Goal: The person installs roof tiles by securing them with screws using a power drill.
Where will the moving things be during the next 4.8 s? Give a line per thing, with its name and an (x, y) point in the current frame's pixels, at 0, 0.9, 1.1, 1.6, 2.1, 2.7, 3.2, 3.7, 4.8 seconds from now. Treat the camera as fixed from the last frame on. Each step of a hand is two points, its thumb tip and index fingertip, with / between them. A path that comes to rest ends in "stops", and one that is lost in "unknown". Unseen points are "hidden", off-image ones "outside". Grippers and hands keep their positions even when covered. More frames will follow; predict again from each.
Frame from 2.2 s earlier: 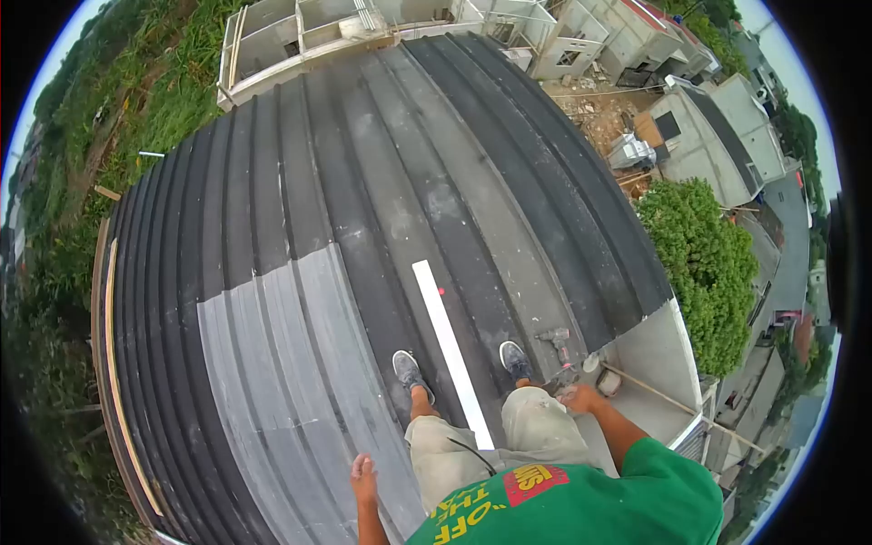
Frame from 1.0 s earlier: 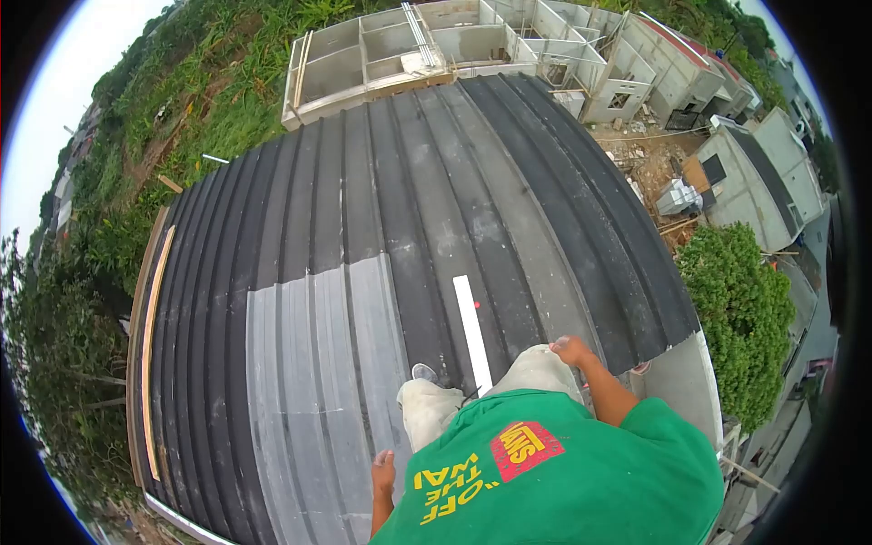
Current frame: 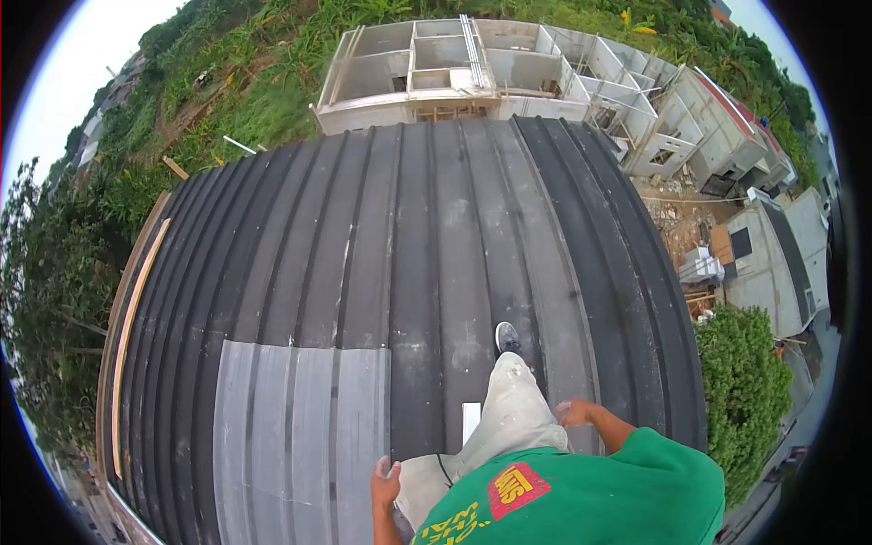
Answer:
grey ribbed roof sheet: (545, 272) (545, 272) (545, 272) (545, 272) (545, 272) (545, 272) (545, 272) (548, 250) (546, 235)
left hand: (398, 464)/(384, 457) (493, 325)/(471, 335) (489, 310)/(468, 321) (492, 289)/(467, 295) (528, 274)/(519, 268) (557, 281)/(569, 271) (563, 277)/(576, 272) (567, 268)/(571, 263) (567, 265)/(570, 260)
right hand: (556, 430)/(551, 417) (594, 330)/(590, 335) (588, 369)/(583, 373) (566, 376)/(563, 378) (559, 367)/(555, 372) (575, 308)/(586, 303) (578, 306)/(586, 302) (589, 289)/(588, 294) (571, 279)/(579, 270)

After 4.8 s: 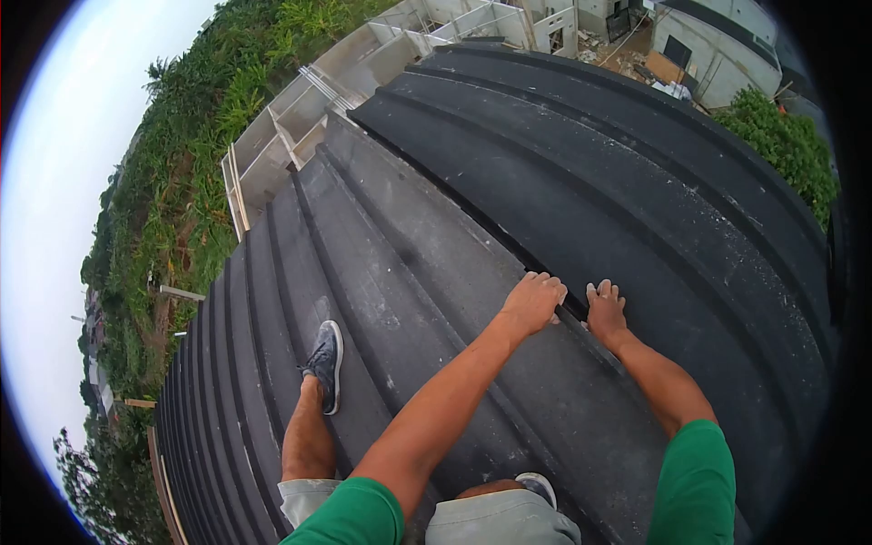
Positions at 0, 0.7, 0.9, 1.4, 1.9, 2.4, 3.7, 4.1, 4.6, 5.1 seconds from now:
black ribbed roof sheet: (647, 218) (640, 210) (640, 210) (640, 205) (644, 206) (716, 285) stops
grey ribbed roof sheet: (463, 279) (487, 289) (482, 287) (463, 297) (470, 294) (491, 286) (482, 287) (615, 431) stops
left hand: (557, 319)/(555, 303) (562, 318)/(582, 288) (556, 310)/(569, 294) (541, 323)/(553, 308) (558, 325)/(557, 303) (585, 326)/(581, 286) (577, 316)/(572, 298) (586, 328)/(589, 285) (601, 345)/(611, 311) (624, 365)/(628, 324)
right hand: (586, 322)/(593, 287) (607, 309)/(609, 304) (591, 307)/(603, 284) (578, 321)/(584, 287) (580, 325)/(586, 292) (666, 392)/(677, 379) (597, 323)/(599, 301) (654, 293)/(656, 285) (724, 426)/(734, 422) (640, 517)/(675, 494)

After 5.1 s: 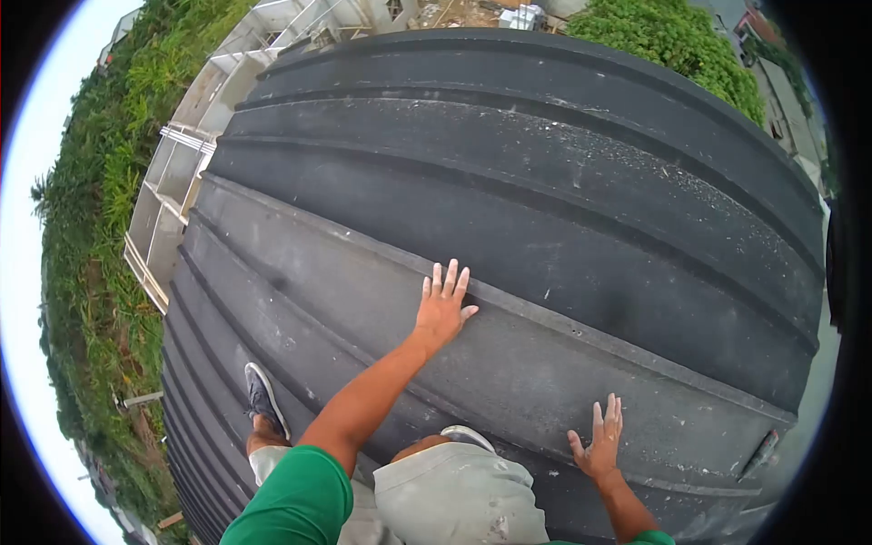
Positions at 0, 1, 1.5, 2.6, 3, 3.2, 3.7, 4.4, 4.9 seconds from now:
black ribbed roof sheet: (552, 184) (552, 184) (552, 184) (552, 184) (552, 184) (552, 184) (552, 184) (552, 184) (788, 285)
left hand: (476, 306)/(463, 269) (246, 458)/(226, 444) (151, 543)/(127, 532) unknown
right hand: (572, 435)/(598, 405) (566, 458)/(565, 434) unknown

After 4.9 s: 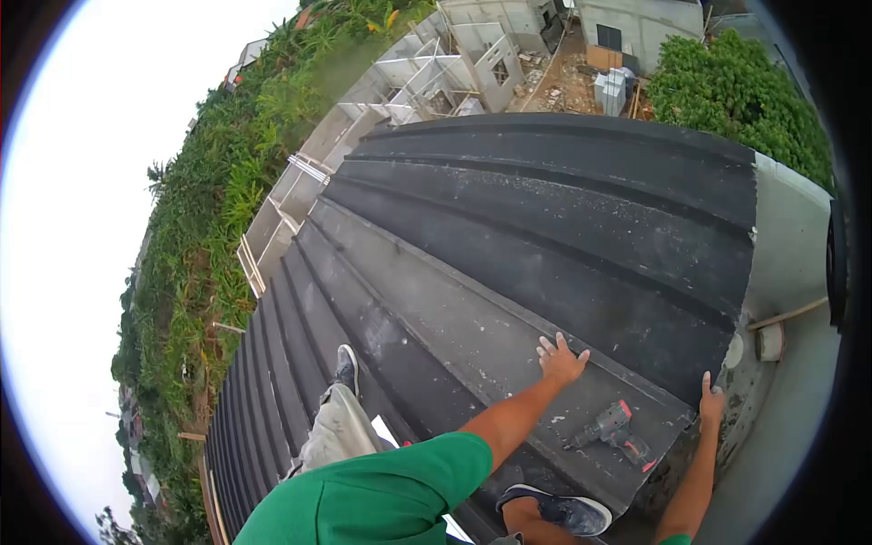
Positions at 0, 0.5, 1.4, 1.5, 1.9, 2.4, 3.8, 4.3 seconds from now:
black ribbed roof sheet: (593, 225) (586, 225) (581, 227) (581, 224) (583, 228) (593, 235) (468, 186) (468, 186)
left hand: (588, 352)/(555, 332) (608, 376)/(611, 342) unknown
right hand: (704, 376)/(706, 393) (711, 372)/(708, 380) (720, 383)/(722, 405) (720, 383)/(722, 406) (720, 369)/(733, 381) (717, 372)/(725, 385) (555, 434)/(589, 407) (253, 362)/(281, 368)

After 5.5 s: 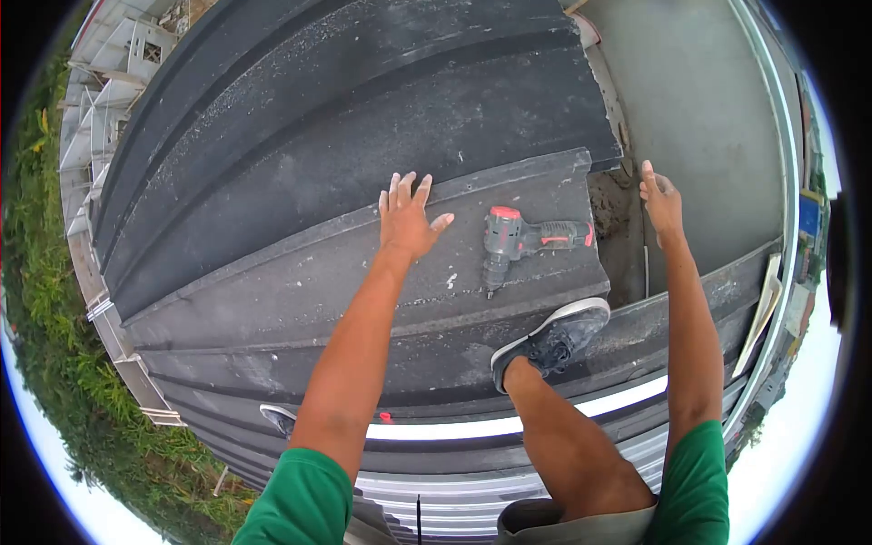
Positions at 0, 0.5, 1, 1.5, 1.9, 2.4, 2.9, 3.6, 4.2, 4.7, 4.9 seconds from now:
black ribbed roof sheet: (341, 109) (356, 104) (389, 107) (390, 144) (382, 163) (371, 150) (368, 165) (43, 390) stops
left hand: (447, 215)/(425, 177) (446, 210)/(430, 187) (453, 208)/(432, 179) (450, 211)/(433, 183) (454, 209)/(433, 189) (457, 202)/(437, 179) (453, 201)/(440, 178) (429, 228)/(398, 188) (263, 524)/(259, 516) (244, 544)/(248, 531) outside
right hand: (645, 162)/(645, 178) (595, 119)/(605, 139) (598, 119)/(618, 144) (601, 119)/(625, 144) (603, 121)/(619, 143) (604, 121)/(616, 142) (603, 124)/(613, 135) (482, 185)/(477, 176) (316, 489)/(323, 467) outside/(286, 539) outside

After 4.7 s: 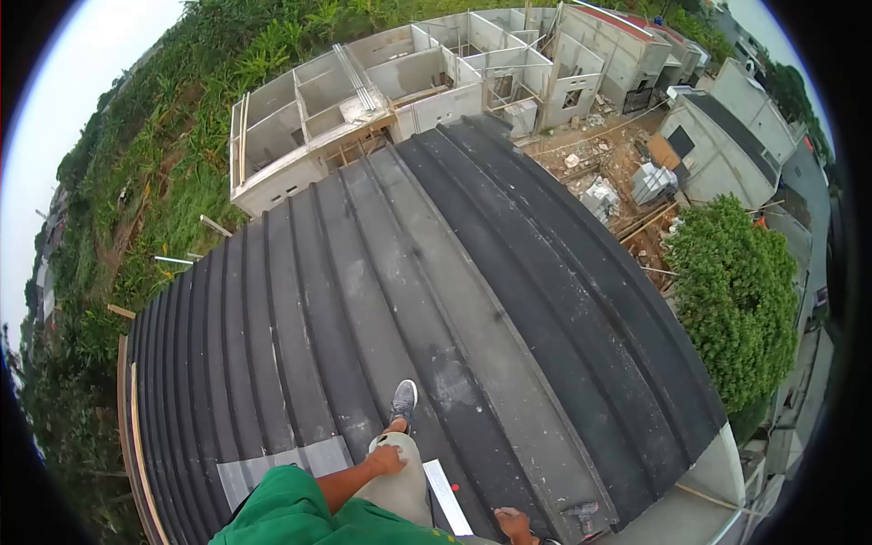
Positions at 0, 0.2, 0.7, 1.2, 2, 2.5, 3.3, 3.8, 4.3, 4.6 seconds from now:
left hand: (410, 462)/(401, 450) (376, 466)/(367, 457) (381, 477)/(386, 473) (387, 472)/(388, 473) (407, 503)/(406, 498) (362, 486)/(363, 479) (367, 456)/(366, 449) (477, 530)/(476, 530) (572, 503)/(567, 501) (602, 492)/(600, 489)
right hand: (495, 511)/(502, 509) (496, 520)/(501, 519) outside/(497, 544) (485, 541)/(492, 537) (473, 544)/(481, 541) (474, 544)/(483, 541) (478, 543)/(485, 542) (476, 544)/(483, 529) outside outside

